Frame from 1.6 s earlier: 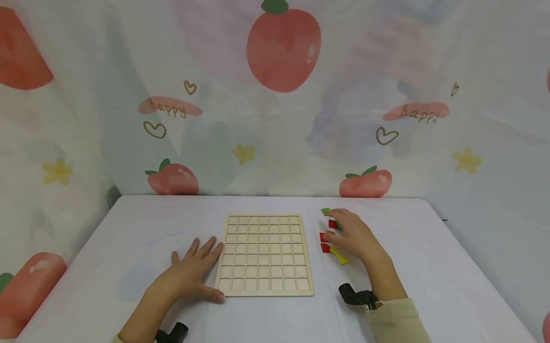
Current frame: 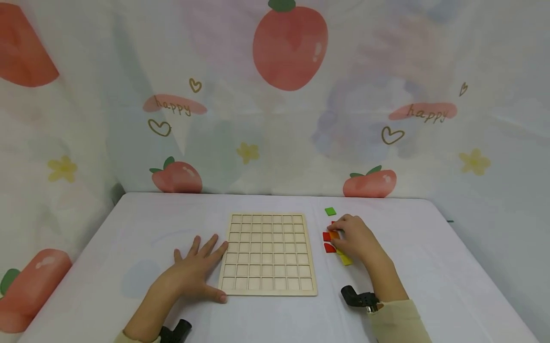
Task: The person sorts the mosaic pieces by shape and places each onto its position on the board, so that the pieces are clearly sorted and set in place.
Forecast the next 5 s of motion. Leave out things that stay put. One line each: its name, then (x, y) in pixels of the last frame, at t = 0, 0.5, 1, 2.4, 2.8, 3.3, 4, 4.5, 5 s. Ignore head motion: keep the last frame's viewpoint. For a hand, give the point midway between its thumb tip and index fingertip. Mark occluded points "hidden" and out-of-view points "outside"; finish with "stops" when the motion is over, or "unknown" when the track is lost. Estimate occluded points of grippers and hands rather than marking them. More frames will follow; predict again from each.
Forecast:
orange square tile: (334, 234) (332, 229) (331, 227) (307, 220) (298, 218) (292, 221) (279, 219) (272, 220) (266, 223)
right hand: (340, 235) (338, 226) (337, 226) (313, 219) (304, 218) (296, 219) (284, 219) (278, 219) (271, 222)

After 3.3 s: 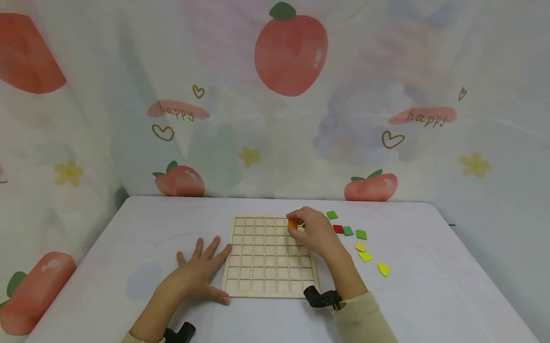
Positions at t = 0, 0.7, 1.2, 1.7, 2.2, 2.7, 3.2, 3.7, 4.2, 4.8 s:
orange square tile: (293, 224) (281, 223) (273, 223) (268, 226) (258, 232) (256, 236) (253, 239) (250, 247) (249, 243) (245, 239)
right hand: (297, 222) (286, 222) (279, 222) (273, 225) (265, 230) (261, 234) (259, 237) (260, 245) stops

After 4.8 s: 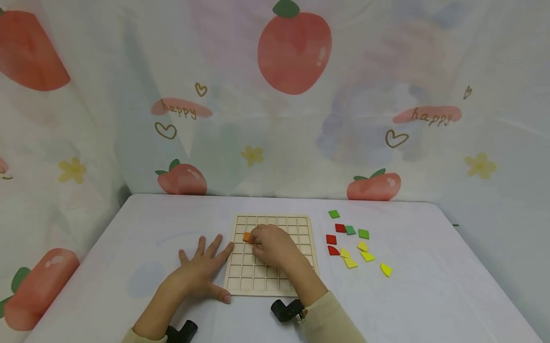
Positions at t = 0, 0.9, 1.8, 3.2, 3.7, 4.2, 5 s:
right hand: (262, 243) (263, 237) (280, 230) (332, 214) (346, 213) (355, 215) (366, 220)

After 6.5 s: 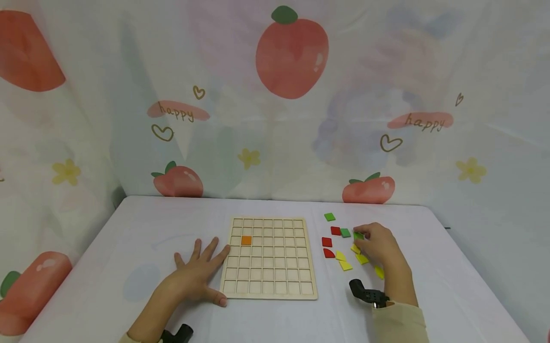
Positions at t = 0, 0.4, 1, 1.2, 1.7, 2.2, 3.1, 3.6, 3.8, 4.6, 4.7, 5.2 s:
light green square tile: (359, 235) (359, 235) (356, 235) (354, 234) (348, 236) (346, 235) (343, 229) (334, 225) (332, 224) (316, 224) (315, 224) (310, 225)
right hand: (363, 236) (361, 235) (358, 235) (357, 234) (354, 236) (353, 234) (349, 229) (340, 223) (337, 222) (322, 222) (321, 222) (316, 223)

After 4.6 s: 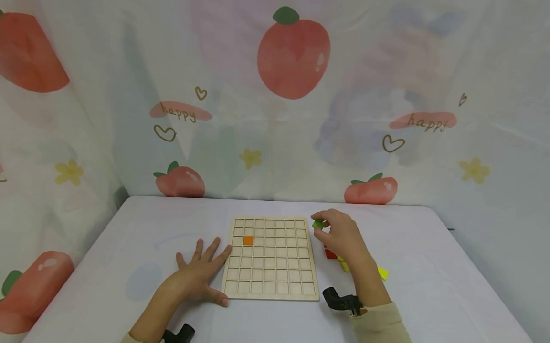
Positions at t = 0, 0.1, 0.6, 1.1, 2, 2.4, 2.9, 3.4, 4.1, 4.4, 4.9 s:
light green square tile: (318, 225) (316, 225) (311, 226) (306, 228) (298, 232) (295, 233) (293, 234) (291, 232) (281, 232) (279, 233) (272, 236)
right hand: (323, 222) (323, 223) (318, 224) (312, 227) (304, 231) (301, 232) (298, 234) (297, 231) (287, 232) (284, 233) (278, 235)

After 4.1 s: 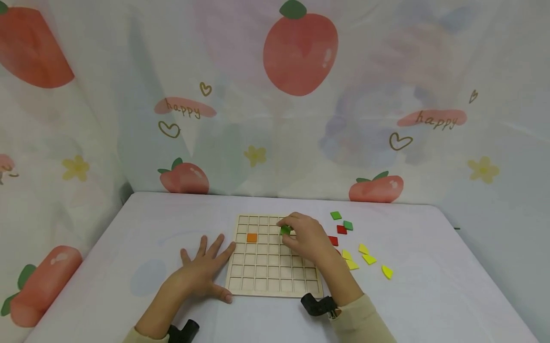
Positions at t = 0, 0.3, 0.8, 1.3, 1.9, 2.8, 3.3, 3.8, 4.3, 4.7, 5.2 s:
light green square tile: (285, 230) (283, 231) (276, 234) (274, 233) (269, 232) (263, 237) stops
right hand: (291, 230) (288, 231) (282, 233) (279, 232) (274, 232) (269, 237) (271, 238) (272, 241) (279, 238) (298, 234) (317, 227)

